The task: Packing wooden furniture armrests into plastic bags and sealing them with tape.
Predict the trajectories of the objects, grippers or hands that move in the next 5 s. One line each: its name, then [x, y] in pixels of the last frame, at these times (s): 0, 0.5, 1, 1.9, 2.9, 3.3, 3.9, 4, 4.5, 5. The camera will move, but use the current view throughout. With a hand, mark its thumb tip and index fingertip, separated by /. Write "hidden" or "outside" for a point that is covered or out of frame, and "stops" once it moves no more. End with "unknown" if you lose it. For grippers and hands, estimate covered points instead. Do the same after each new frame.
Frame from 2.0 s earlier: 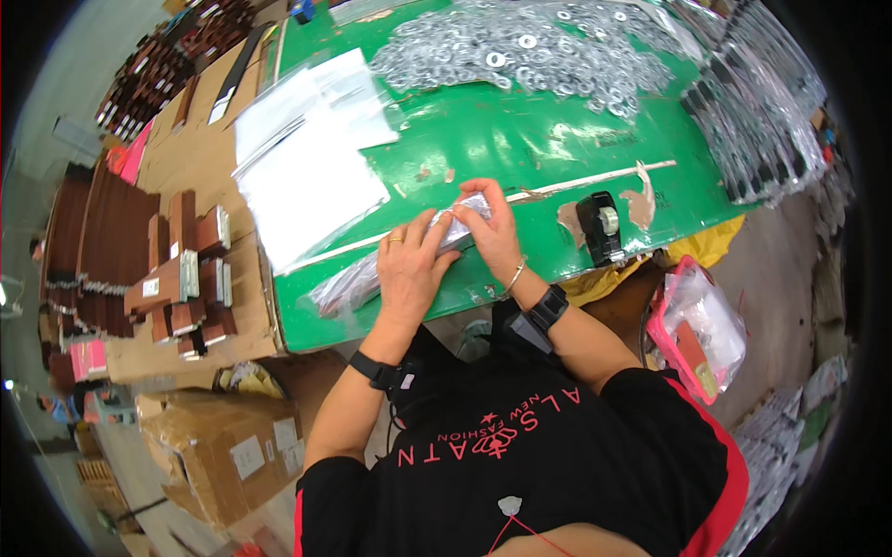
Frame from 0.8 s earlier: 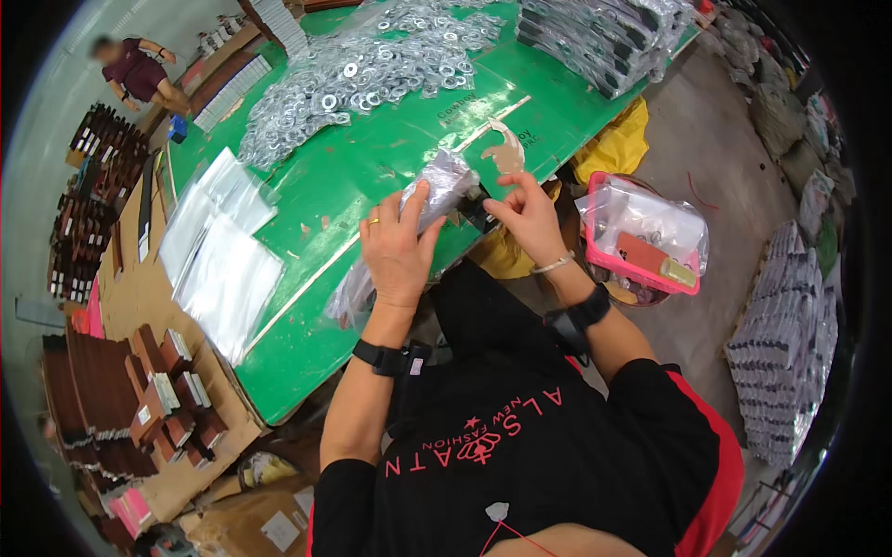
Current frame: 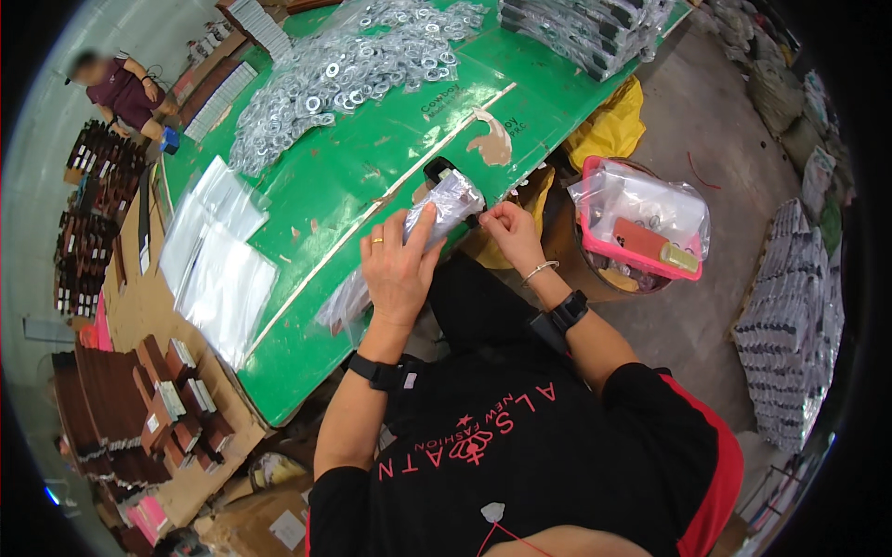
plastic-bagged armrest bundle: [401, 251] [320, 319] [323, 326] [328, 331] [326, 329] [322, 324] [320, 315] [319, 314] [302, 284] [317, 256]
strip of clear tape: [481, 216] [382, 254] [350, 291] [376, 294] hidden hidden hidden hidden hidden hidden
left hand: [438, 244]/[429, 207] [353, 317]/[353, 283] [366, 316]/[352, 292] [360, 324]/[380, 294] [357, 322]/[379, 290] [370, 312]/[345, 265] [301, 368]/[247, 344] [295, 360]/[255, 335] [268, 337]/[263, 328] [322, 326]/[316, 322]
right hand: [480, 218]/[483, 222] [389, 265]/[391, 255] [370, 291]/[366, 283] [380, 298]/[381, 273] [407, 308]/[376, 260] [373, 306]/[365, 268] [380, 294]/[345, 265] [381, 295]/[345, 266] [358, 221]/[322, 212] [360, 221]/[318, 197]

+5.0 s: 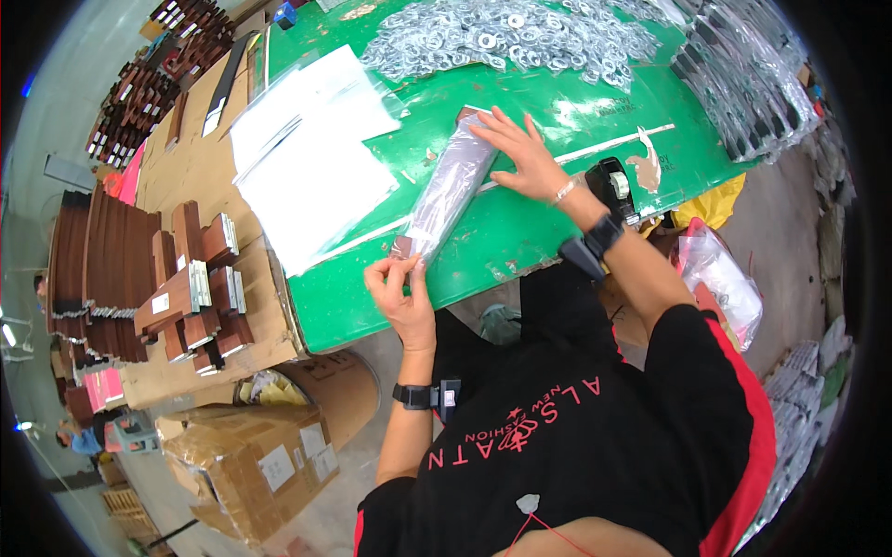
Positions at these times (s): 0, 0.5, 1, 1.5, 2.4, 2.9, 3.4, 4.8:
plastic-bagged armrest bundle: [446, 188] [442, 191] [462, 189] [457, 188] [470, 188] [472, 183] [476, 183] [455, 208]
strip of clear tape: hidden hidden hidden [625, 229] [438, 246] [444, 252] [463, 255] hidden
left hand: [420, 263]/[417, 257] [403, 263]/[376, 244] [431, 261]/[412, 244] [428, 261]/[408, 243] [442, 257]/[399, 241] [452, 258]/[418, 235] [445, 259]/[430, 232] [402, 279]/[408, 283]
right hand: [498, 174]/[472, 130] [630, 219]/[643, 196] [610, 197]/[626, 187] [631, 241]/[628, 233] [436, 248]/[445, 249] [444, 239]/[456, 241] [473, 261]/[475, 240] [479, 257]/[479, 231]

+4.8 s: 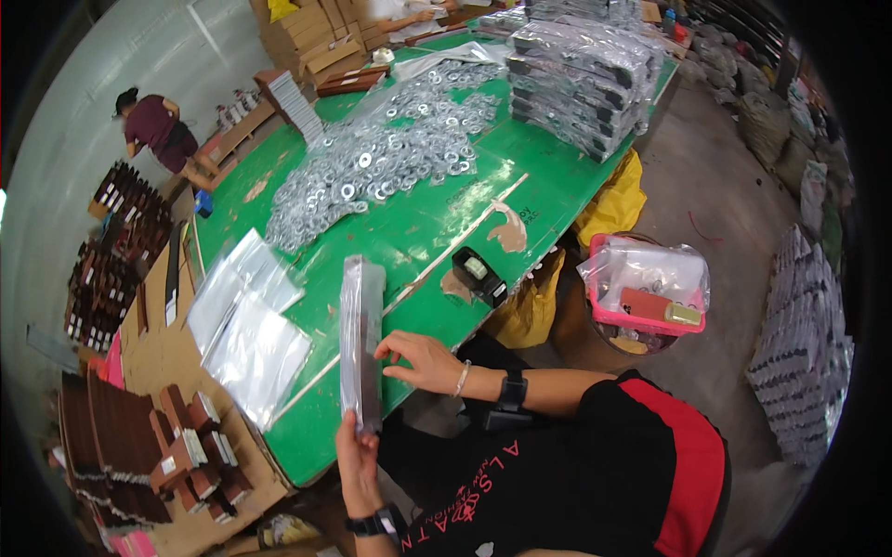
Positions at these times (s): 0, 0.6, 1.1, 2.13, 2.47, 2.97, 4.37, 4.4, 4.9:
plastic-bagged armrest bundle: [361, 344] [442, 300] [495, 247] [577, 230] [579, 222] [578, 206] hidden hidden hidden
left hand: [344, 412]/[352, 414] [359, 381]/[377, 382] [409, 327]/[452, 327] [434, 329]/[459, 321] [387, 334]/[395, 325] [387, 347]/[394, 336] [352, 364]/[355, 353] [350, 365]/[350, 354] outside
right hand: [390, 376]/[382, 356] [486, 293]/[455, 247] [534, 253]/[496, 226] [589, 233]/[568, 229] [581, 225]/[580, 209] [577, 208]/[588, 187] [534, 197]/[527, 186] [530, 196]/[523, 185] [410, 398]/[394, 402]

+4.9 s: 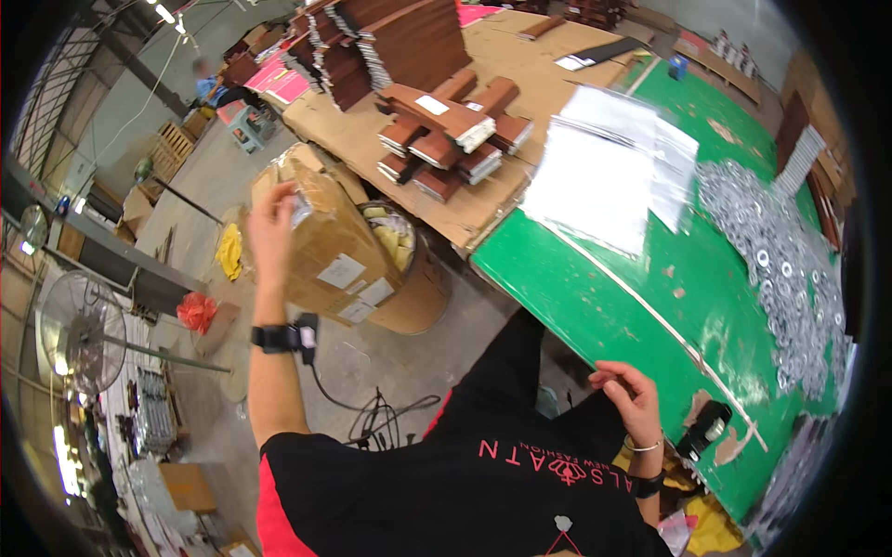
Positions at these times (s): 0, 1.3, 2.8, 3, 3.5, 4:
thin translucent plastic wrap: [298, 209] [271, 201] [589, 304] [613, 304] [598, 300] [602, 313]
left hand: [293, 197]/[294, 184] [221, 182]/[223, 184] [537, 268]/[547, 235] [584, 267]/[598, 238] [573, 331]/[597, 277] [587, 339]/[604, 281]
right hand: [606, 385]/[599, 366] [568, 341]/[561, 330] [642, 301]/[641, 302] [648, 295]/[649, 294] [643, 283]/[647, 263] [504, 132]/[506, 95]

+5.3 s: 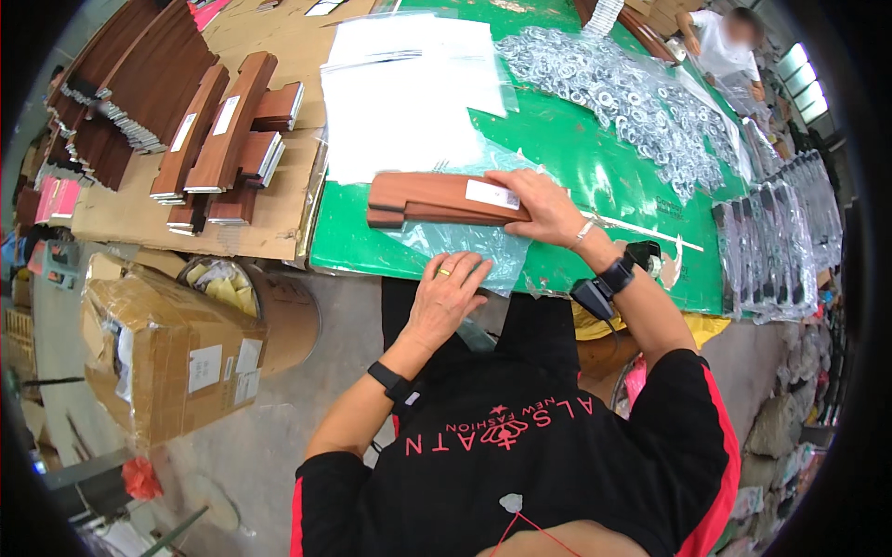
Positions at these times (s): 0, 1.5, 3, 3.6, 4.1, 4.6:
thin translucent plastic wrap: [471, 237] [484, 245] [477, 170] [465, 215] [460, 231] [473, 227]
wooden armrest with white label: [449, 195] [522, 142] [549, 124] [452, 155] [441, 210] [451, 213]
brown wooden armrest: [443, 216] [482, 209] [482, 209] [482, 209] [482, 209] [472, 219]
left hand: [483, 304]/[493, 264] [488, 269]/[481, 264] [458, 144]/[451, 114] [471, 263]/[475, 252] [478, 275]/[484, 251] [382, 254]/[407, 187]
right hand: [509, 229]/[491, 174] [563, 212]/[561, 146] [562, 198]/[577, 144] [514, 214]/[506, 138] [495, 239]/[473, 183] [502, 241]/[485, 182]

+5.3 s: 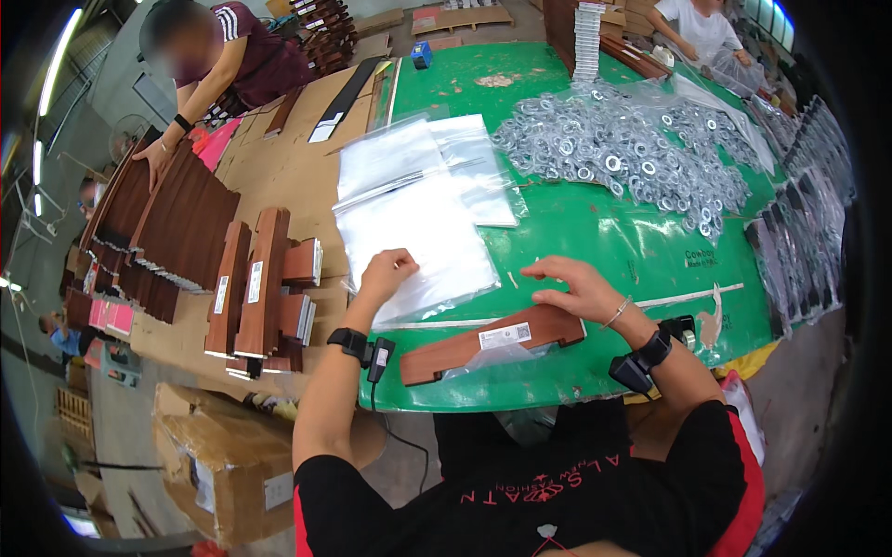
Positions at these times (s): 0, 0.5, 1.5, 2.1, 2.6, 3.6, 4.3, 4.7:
thin translucent plastic wrap: [495, 358] [495, 358] hidden [491, 329] [488, 334] [473, 331] [500, 441] [519, 373]
wooden armrest with white label: [491, 341] [491, 341] hidden [485, 323] [484, 331] [502, 341] [491, 401] [530, 368]
brown wooden armrest: [491, 356] hidden hidden [487, 332] [484, 335] [499, 317] [456, 412] [495, 366]
clear plastic bag: [415, 251] [396, 234] [337, 424] [426, 448] [538, 384] [452, 419] [369, 289] [494, 326]
left hand: [413, 269]/[410, 270] [383, 206]/[383, 206] [310, 472]/[319, 460] [476, 430]/[473, 411] [491, 346]/[502, 365] [439, 389]/[404, 337] [298, 294]/[252, 240] [528, 394]/[543, 352]
right hand: [536, 299]/[526, 275] [460, 262]/[444, 244] [440, 379]/[420, 357] [510, 315]/[509, 286] [510, 342]/[509, 308] [521, 347]/[495, 310] [521, 442]/[478, 397] [536, 375]/[511, 361]

